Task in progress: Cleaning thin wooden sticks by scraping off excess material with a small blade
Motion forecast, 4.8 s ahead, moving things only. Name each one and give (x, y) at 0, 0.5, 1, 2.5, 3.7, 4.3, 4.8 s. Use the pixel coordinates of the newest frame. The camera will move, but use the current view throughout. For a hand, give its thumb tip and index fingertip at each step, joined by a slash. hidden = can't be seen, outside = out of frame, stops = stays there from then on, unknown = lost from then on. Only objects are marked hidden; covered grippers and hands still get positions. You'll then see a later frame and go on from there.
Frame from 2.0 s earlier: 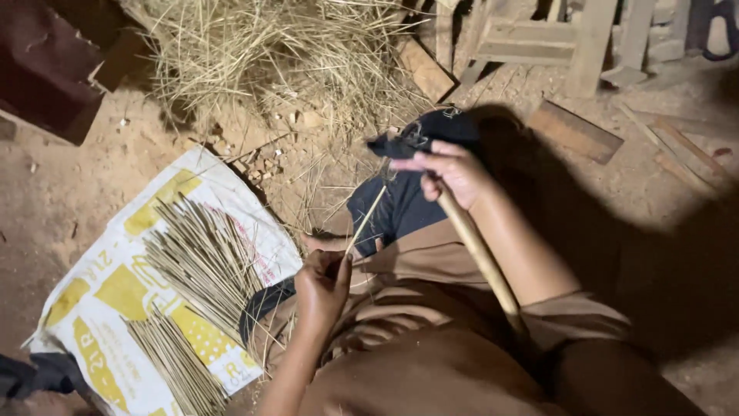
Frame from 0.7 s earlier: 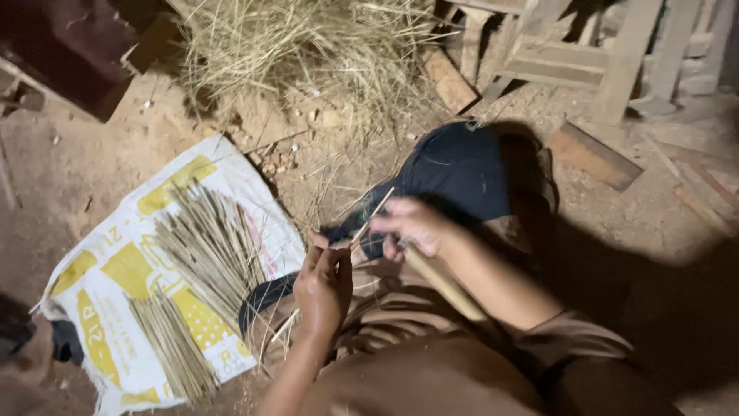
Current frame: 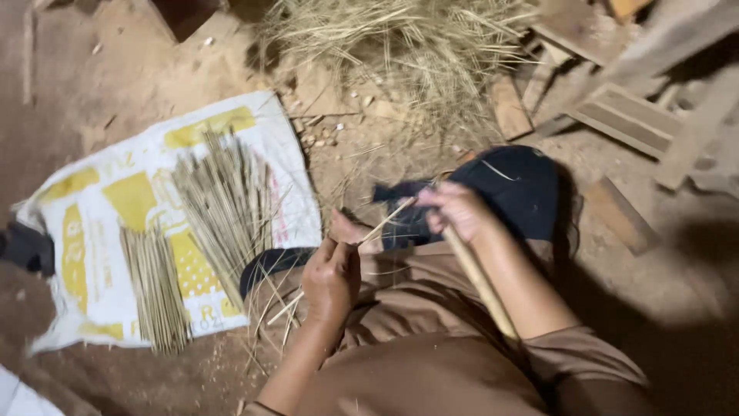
knife with long wooden handle and black-wrapped blade: (457, 247) (464, 235) (432, 250) (459, 228) (454, 209) (279, 249) (260, 226)
thin wooden stick: (344, 254) (325, 266) (362, 233) (358, 225) (305, 286) (238, 296) hidden
left hand: (348, 244)/(350, 257) (330, 266)/(327, 270) (350, 271)/(343, 248) (316, 302)/(316, 301) (271, 361)/(273, 359) (236, 354)/(241, 349) (208, 332)/(210, 329)
right hand: (419, 196)/(424, 192) (420, 175)/(424, 173) (381, 193)/(386, 194) (400, 166)/(407, 166) (400, 146)/(408, 147) (217, 243)/(219, 238) (206, 223)/(208, 221)

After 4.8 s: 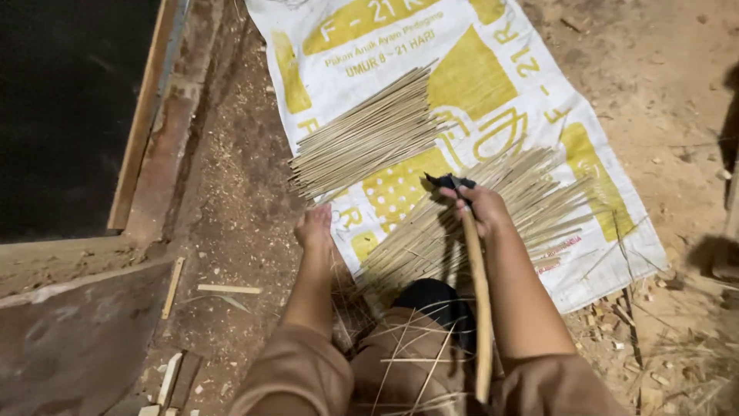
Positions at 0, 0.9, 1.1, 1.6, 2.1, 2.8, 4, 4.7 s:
knife with long wooden handle and black-wrapped blade: (476, 266) outside outside outside outside outside outside outside
thin wooden stick: hidden hidden hidden hidden (452, 275) outside outside outside
left hand: (313, 203)/(316, 204) (418, 220)/(417, 221) (442, 261)/(427, 247) (396, 250)/(391, 239) (402, 326)/(406, 309) outside outside outside
right hand: (461, 190)/(459, 187) outside outside outside outside outside outside outside

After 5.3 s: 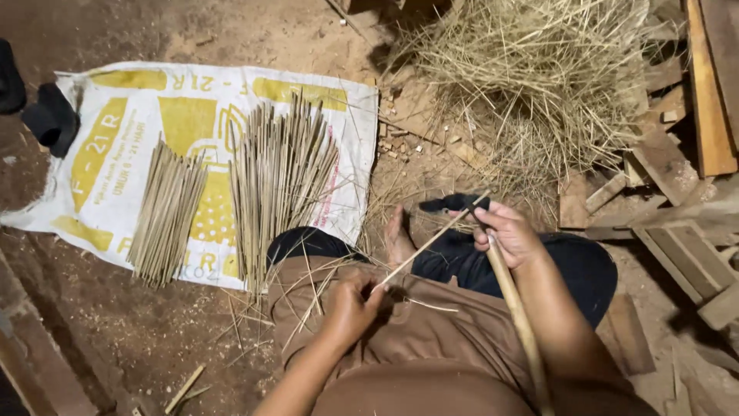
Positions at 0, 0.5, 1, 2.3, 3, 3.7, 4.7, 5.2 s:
knife with long wooden handle and black-wrapped blade: (508, 289) (493, 302) (468, 308) (437, 316) (510, 292) (516, 289) (503, 282) (489, 280)
thin wooden stick: (433, 240) (430, 235) (429, 235) (432, 241) (428, 245) (422, 240) (375, 265) (392, 251)
left hand: (382, 286)/(375, 290) (381, 282)/(385, 280) (380, 277)/(381, 277) (389, 283)/(399, 284) (376, 289)/(381, 291) (371, 283)/(369, 282) (364, 278)/(361, 272) (370, 290)/(363, 270)
right hand: (476, 213)/(470, 208) (445, 229)/(451, 222) (423, 252)/(423, 245) (403, 276)/(396, 272) (474, 211)/(473, 210) (493, 203)/(500, 207) (473, 204)/(472, 205) (458, 216)/(464, 214)

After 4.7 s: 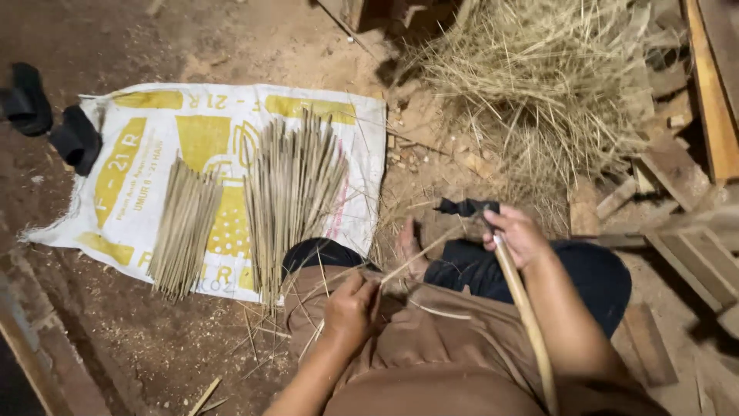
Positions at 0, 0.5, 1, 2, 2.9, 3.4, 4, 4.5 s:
knife with long wooden handle and black-wrapped blade: (517, 291) (504, 289) (488, 300) (502, 296) (507, 297) (458, 307) (509, 285) (529, 267)
thin wooden stick: (390, 275) (407, 262) (401, 285) (345, 249) (437, 243) (436, 241) (442, 249) (440, 249)
left hand: (380, 288)/(377, 283) (386, 300)/(379, 281) (405, 282)/(397, 290) (349, 269)/(356, 268) (386, 288)/(391, 278) (400, 279)/(404, 278) (393, 291)/(397, 283) (391, 296)/(396, 296)
right hand: (485, 214)/(484, 215) (471, 226)/(476, 224) (454, 244)/(467, 244) (472, 238)/(482, 241) (479, 235)/(474, 223) (421, 264)/(419, 261) (484, 229)/(487, 225) (511, 207)/(509, 204)

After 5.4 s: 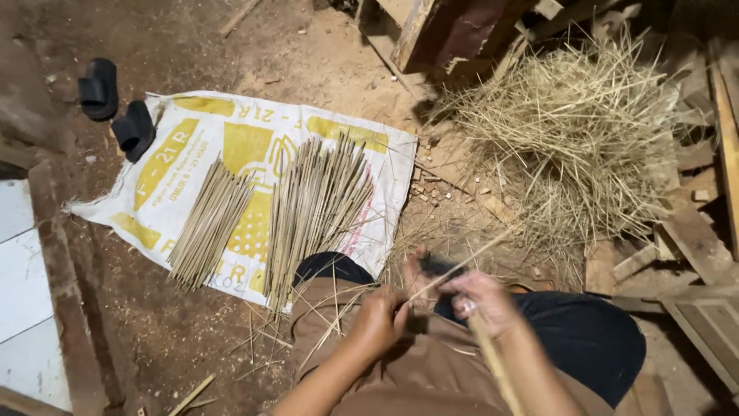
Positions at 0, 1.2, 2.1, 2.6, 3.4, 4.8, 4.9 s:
knife with long wooden handle and black-wrapped blade: (485, 342) (496, 355) (460, 354) (462, 356) (531, 329) (528, 360) (487, 363)
thin wooden stick: (460, 266) (452, 275) (451, 277) (445, 280) (451, 282) (401, 319) (411, 312)
left hand: (406, 305)/(410, 300) (401, 316)/(412, 304) (401, 321)/(418, 312) (397, 322)/(412, 317) (397, 323)/(416, 318) (425, 315)/(424, 311) (435, 311)/(433, 307)
right hand: (454, 285)/(463, 282) (460, 282)/(465, 283) (430, 310)/(425, 306) (430, 303)/(420, 299) (512, 244)/(512, 243) (510, 278)/(518, 285) (464, 300)/(474, 305)

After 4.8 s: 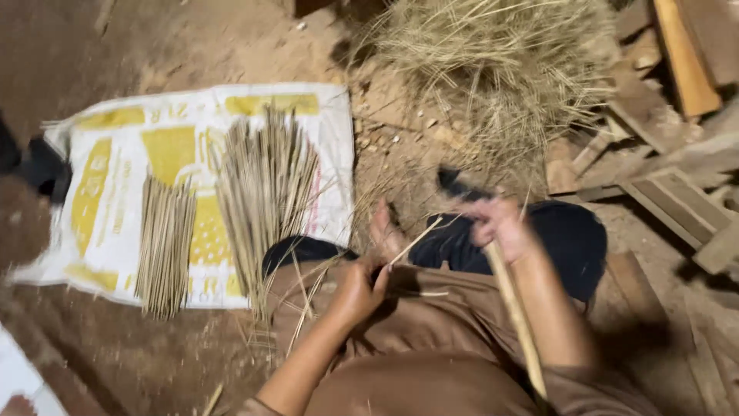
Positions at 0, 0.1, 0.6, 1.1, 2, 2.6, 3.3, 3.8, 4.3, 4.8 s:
knife with long wooden handle and black-wrapped blade: (503, 277) (465, 293) (478, 296) (462, 298) (518, 298) (524, 285) (555, 281) (458, 286) (510, 274) (399, 236)
thin wooden stick: (372, 278) (381, 268) (405, 263) (397, 270) (459, 244) (458, 233) (454, 235) (408, 246) (381, 260) (301, 289)
left hand: (393, 267)/(393, 263) (403, 260)/(402, 256) (432, 257)/(423, 256) (426, 269)/(419, 263) (425, 274)/(435, 247) (395, 272)/(401, 273) (385, 278)/(380, 276) (381, 274)/(378, 270) (320, 311)/(322, 309) (283, 334)/(280, 329)
right hand: (470, 203)/(480, 208) (430, 239)/(441, 242) (452, 243)/(462, 248) (436, 254)/(444, 258) (500, 220)/(504, 219) (497, 209)/(496, 215) (531, 188)/(537, 188) (422, 237)/(427, 232) (476, 198)/(491, 198) (335, 200)/(339, 197)

